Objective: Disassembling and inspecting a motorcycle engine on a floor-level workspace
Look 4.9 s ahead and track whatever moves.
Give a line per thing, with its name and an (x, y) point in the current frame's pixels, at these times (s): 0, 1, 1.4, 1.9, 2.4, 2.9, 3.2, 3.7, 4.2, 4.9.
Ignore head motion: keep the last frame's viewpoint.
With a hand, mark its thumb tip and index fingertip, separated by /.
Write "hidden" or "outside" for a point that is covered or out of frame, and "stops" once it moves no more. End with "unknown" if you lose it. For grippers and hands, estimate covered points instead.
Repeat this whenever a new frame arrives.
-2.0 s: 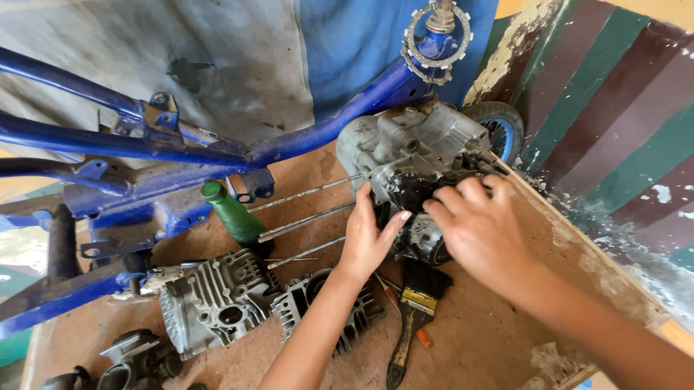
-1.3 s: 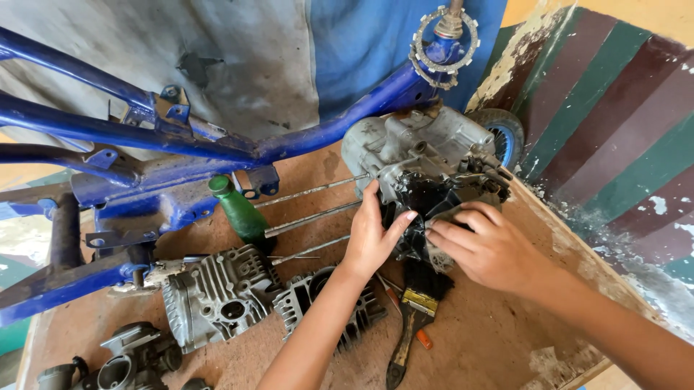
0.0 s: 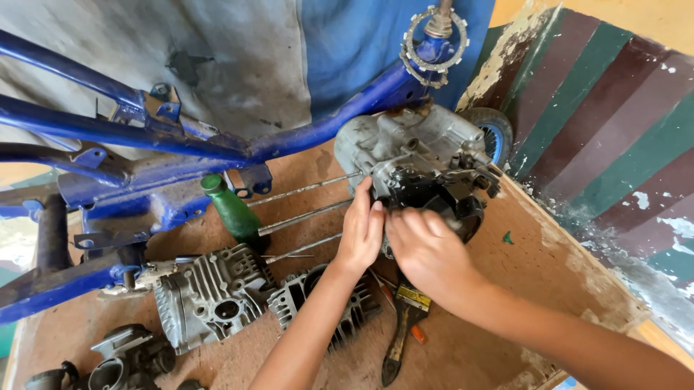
grey piece of sandpaper: hidden (441, 232) (426, 254) (415, 251) (376, 231) (385, 224) (382, 230) (402, 250) (401, 243) (400, 244)
left hand: (375, 206)/(373, 180) (433, 251)/(438, 223) (406, 261)/(414, 250) (400, 246)/(406, 248) (375, 236)/(368, 215) (386, 215)/(384, 209) (389, 232)/(374, 212) (401, 241)/(394, 229) (413, 247)/(388, 224) (407, 238)/(391, 220)
right hand: (398, 232)/(390, 223) (463, 156)/(447, 137) (425, 137)/(419, 133) (428, 138)/(420, 138) stops

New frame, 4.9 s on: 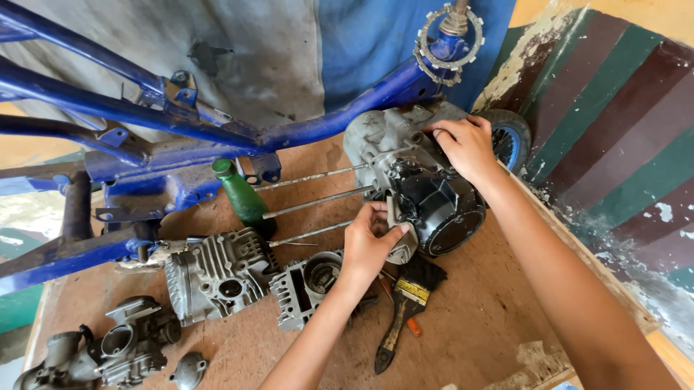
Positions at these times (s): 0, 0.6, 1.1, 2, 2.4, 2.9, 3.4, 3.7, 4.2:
grey piece of sandpaper: (400, 234) (397, 233) (396, 235) (435, 237) (440, 224) (417, 263) (409, 262) (421, 272) (405, 266)
left hand: (407, 229)/(392, 210) (400, 243)/(399, 222) (403, 247)/(385, 219) (425, 249)/(429, 244) (424, 235)/(438, 224) (407, 265)/(409, 267) (407, 278)/(400, 249) (421, 298)/(409, 252) (411, 272)/(403, 244)
right hand: (438, 132)/(428, 133) (438, 133)/(429, 133) (437, 132)/(428, 132) (440, 133)/(430, 133) (438, 132)/(428, 132) (452, 146)/(439, 131) (458, 261)/(450, 250) (425, 276)/(431, 256) (503, 243)/(428, 241)

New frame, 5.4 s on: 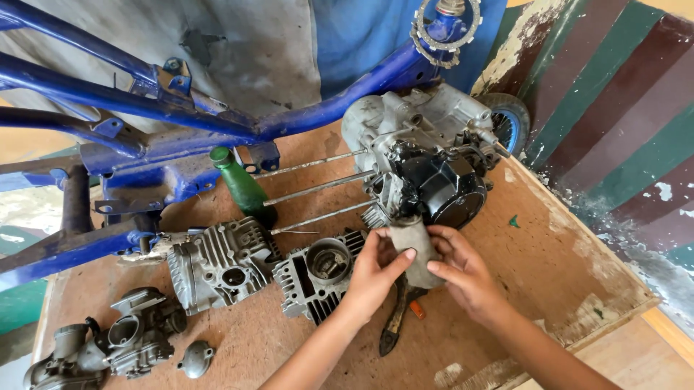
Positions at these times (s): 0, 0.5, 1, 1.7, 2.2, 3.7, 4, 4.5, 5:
grey piece of sandpaper: (415, 251) (424, 247) (431, 250) (449, 246) (465, 239) (485, 210) (479, 216) (468, 224) (453, 242)
left hand: (411, 257)/(401, 236) (421, 255)/(403, 222) (433, 271)/(431, 221) (438, 260)/(434, 249) (448, 249)/(442, 245) (429, 169)/(410, 129) stops
right hand: (430, 267)/(426, 231) (439, 252)/(442, 245) (445, 269)/(445, 256) (451, 257)/(470, 219) (465, 243)/(478, 226) (470, 200)/(473, 195) (466, 203)/(467, 199) (456, 214)/(456, 211) (441, 235)/(439, 233)

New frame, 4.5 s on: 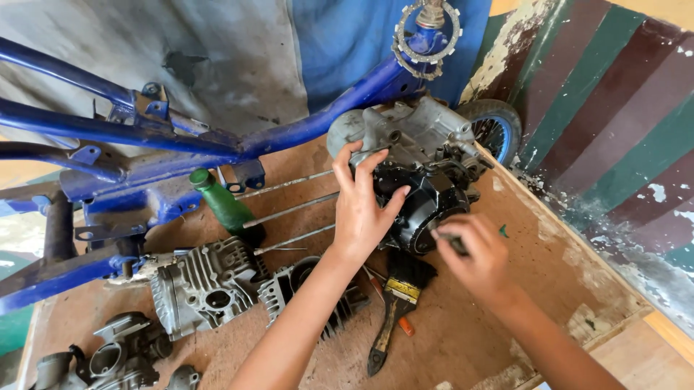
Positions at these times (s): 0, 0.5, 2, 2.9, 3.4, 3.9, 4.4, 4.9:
grey piece of sandpaper: (452, 242) (438, 260) (483, 235) (452, 252) (458, 228) (477, 203) (478, 205) (453, 244)
right hand: (440, 232)/(440, 228) (426, 253)/(423, 251) (473, 229)/(474, 225) (439, 242)/(438, 239) (448, 224)/(455, 216) (470, 196)/(467, 184) (472, 208)/(483, 192) (450, 238)/(463, 222)

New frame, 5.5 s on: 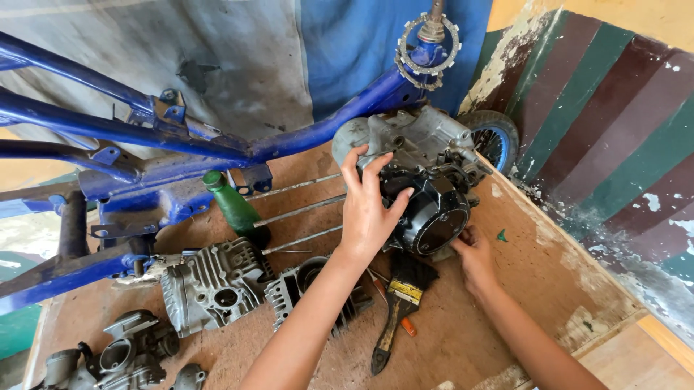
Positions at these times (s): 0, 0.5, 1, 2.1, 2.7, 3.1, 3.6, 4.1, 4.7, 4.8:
grey piece of sandpaper: (447, 250) (456, 252) (458, 248) (464, 238) (453, 245) (459, 242) (457, 245) (465, 234) (481, 211) (483, 214)
right hand: (440, 236)/(454, 223) (447, 241)/(454, 228) (455, 238)/(460, 225) (459, 228)/(457, 222) (450, 224)/(451, 226) (448, 244)/(461, 228) (457, 215)/(453, 227) (457, 239)/(469, 244) (483, 220)/(474, 198) (485, 218)/(476, 198)

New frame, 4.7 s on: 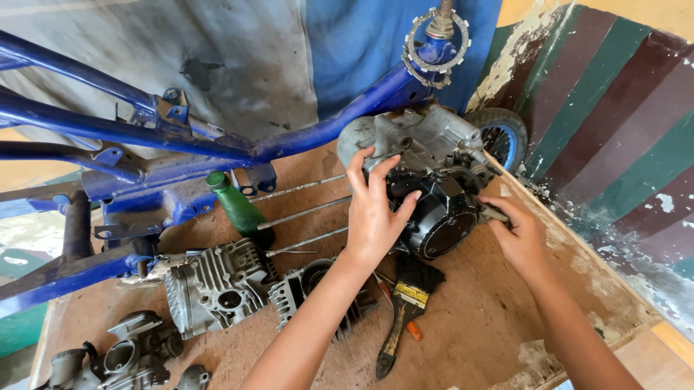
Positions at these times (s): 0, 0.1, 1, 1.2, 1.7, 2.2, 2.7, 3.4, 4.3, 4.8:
grey piece of sandpaper: (491, 213) (493, 216) (460, 135) (453, 148) (473, 173) (487, 214) (486, 220) (480, 210) (425, 219) (425, 219)
left hand: (417, 193)/(396, 158) (417, 193)/(396, 157) (416, 195)/(394, 159) (414, 195)/(394, 160) (415, 195)/(393, 160) (415, 194)/(394, 160) (416, 195)/(394, 160) (412, 194)/(396, 159) (392, 188)/(394, 157) (392, 194)/(395, 157)
right hand: (494, 222)/(484, 199) (495, 221)/(487, 199) (469, 138)/(460, 126) (471, 153)/(446, 132) (487, 178)/(474, 163) (487, 222)/(486, 204) (481, 228)/(483, 206) (478, 222)/(481, 195) (435, 234)/(422, 229) (429, 239)/(412, 235)

